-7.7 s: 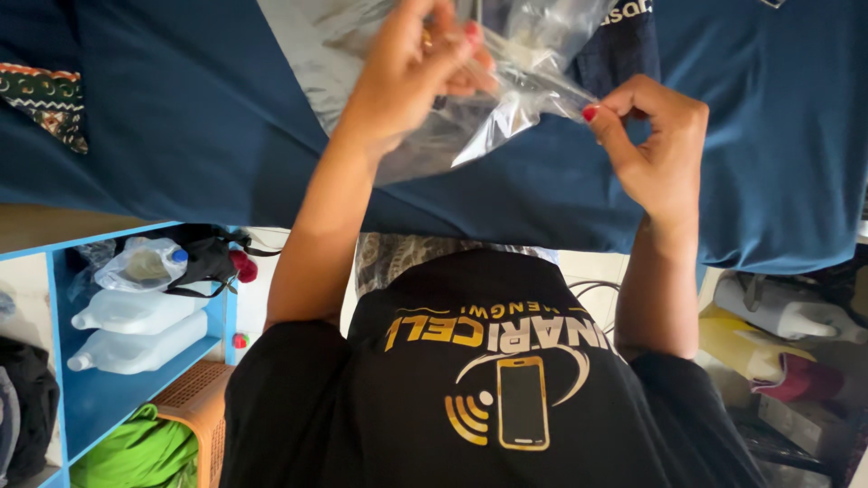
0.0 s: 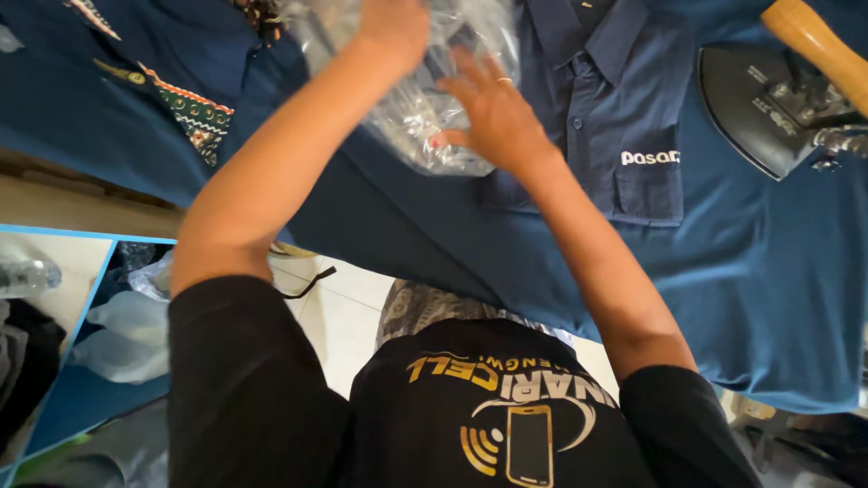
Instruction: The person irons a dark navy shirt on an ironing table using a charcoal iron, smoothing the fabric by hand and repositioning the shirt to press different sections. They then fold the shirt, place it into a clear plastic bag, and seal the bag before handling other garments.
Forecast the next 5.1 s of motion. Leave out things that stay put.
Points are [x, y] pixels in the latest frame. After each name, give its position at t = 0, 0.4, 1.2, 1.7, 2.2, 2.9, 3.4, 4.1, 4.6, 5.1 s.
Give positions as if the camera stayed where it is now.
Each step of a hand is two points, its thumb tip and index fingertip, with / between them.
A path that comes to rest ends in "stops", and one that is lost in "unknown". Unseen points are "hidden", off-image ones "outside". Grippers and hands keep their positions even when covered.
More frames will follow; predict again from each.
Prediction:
clear plastic bag: [414, 81] [425, 84] [385, 77] [385, 77] [385, 77] [428, 68] [475, 102] [475, 116] [483, 50] [451, 53]
navy shirt with white lettering: [597, 115] [597, 115] [586, 167] [594, 170] [624, 179] [604, 141] [747, 161] [531, 110] [502, 107] [472, 102]
right hand: [442, 144]/[440, 82] [581, 63]/[590, 44] [653, 222]/[667, 195] [642, 153]/[677, 119] [606, 137]/[631, 140] [588, 152]/[612, 146] [740, 143]/[762, 135] [554, 133]/[529, 120] [499, 100]/[496, 79] [489, 47]/[479, 18]

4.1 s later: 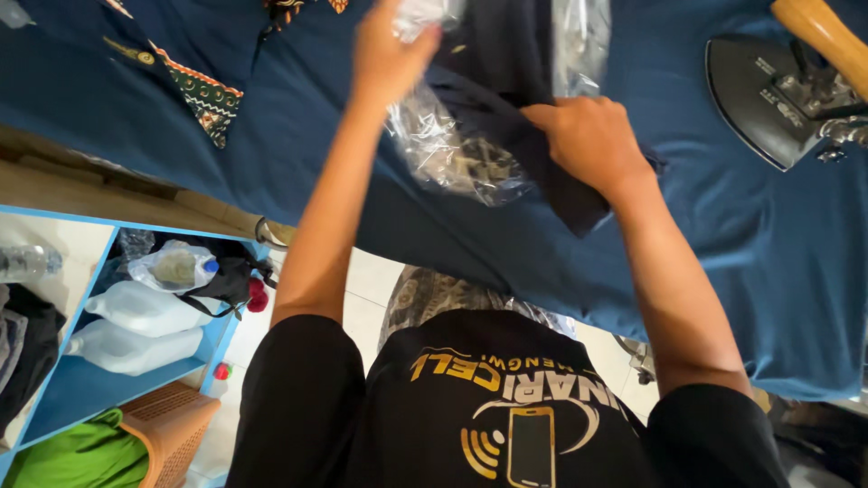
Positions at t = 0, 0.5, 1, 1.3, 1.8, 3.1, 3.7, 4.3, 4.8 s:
clear plastic bag: [475, 108] [485, 40] [454, 44] [415, 66] [426, 79] [478, 122] [448, 60] stops
navy shirt with white lettering: [529, 102] [501, 99] [473, 93] [452, 106] [467, 97] [468, 106] [474, 102] stops
left hand: [435, 29]/outside [495, 153]/[516, 99] [420, 137]/[427, 78] [420, 161]/[314, 112] [420, 166]/[367, 136] [414, 86]/[422, 68] outside outside outside
right hand: [550, 125]/[527, 112] [498, 93]/[495, 73] [490, 41]/[481, 13] [520, 57]/[521, 39] [555, 82]/[582, 33] [506, 59]/[507, 52] outside outside outside

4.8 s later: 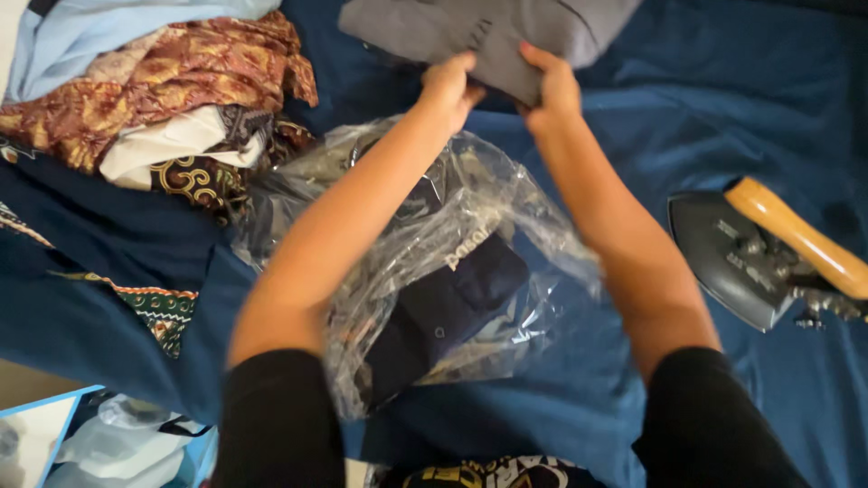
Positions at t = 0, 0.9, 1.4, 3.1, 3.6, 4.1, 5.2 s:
clear plastic bag: [414, 251] [414, 251] [414, 251] [426, 246] [406, 259] [383, 295] [426, 266]
folded gray shirt: [488, 30] [539, 103] [544, 73] [817, 323] [496, 413] [461, 323] [461, 270]
left hand: [477, 44]/[477, 47] [621, 200]/[619, 200] [546, 150]/[541, 156] [406, 248]/[415, 207] [372, 188]/[353, 190] [418, 205]/[412, 194] [427, 296]/[409, 285]
right hand: [524, 39]/[526, 36] [622, 95]/[641, 58] [654, 32]/[656, 22] [799, 240]/[802, 213] [570, 374]/[572, 364] [445, 251]/[457, 242] [507, 194]/[508, 182]

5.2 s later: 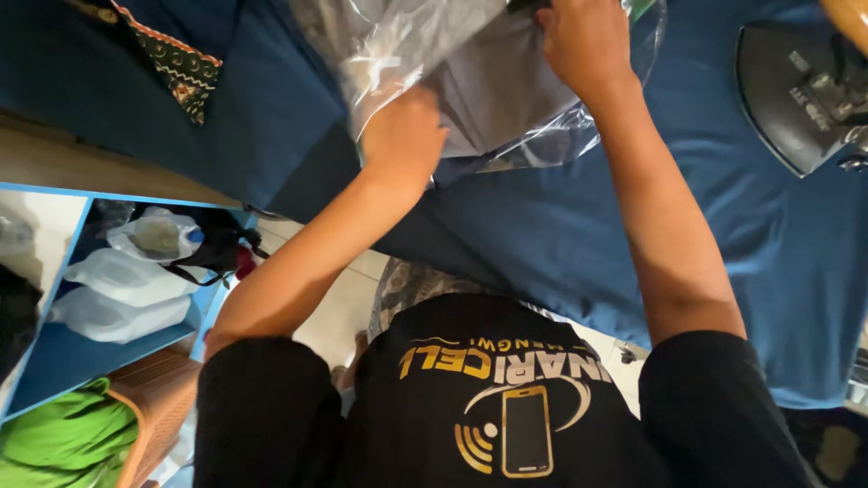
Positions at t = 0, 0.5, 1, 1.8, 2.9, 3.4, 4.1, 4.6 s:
clear plastic bag: [454, 61] [453, 81] [441, 98] [455, 45] stops
folded gray shirt: [488, 75] [479, 87] [460, 98] [443, 84] stops
green patterned shirt: [640, 8] hidden hidden hidden outside outside outside [674, 165]
left hand: [445, 122]/[427, 111] [483, 178]/[434, 115] [386, 166]/[398, 106] [447, 187]/[445, 135] outside outside outside [620, 147]/[625, 132]

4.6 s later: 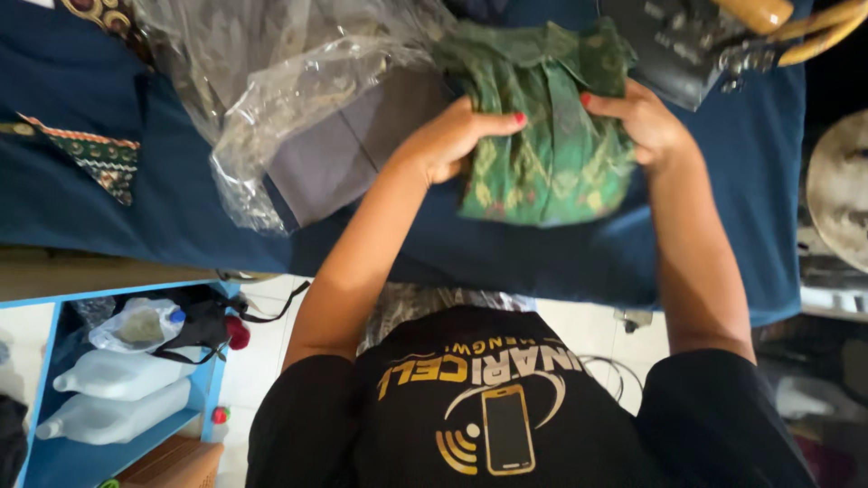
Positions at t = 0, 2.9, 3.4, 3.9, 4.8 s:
clear plastic bag: [298, 88] hidden [367, 91] [385, 94] [338, 85]
green patterned shirt: [545, 125] [414, 80] [393, 116] [383, 108] [339, 25]
right hand: [586, 98]/[573, 82] [342, 26]/[352, 24] [387, 64]/[393, 20] [452, 111]/[437, 69] [528, 40]/[528, 21]

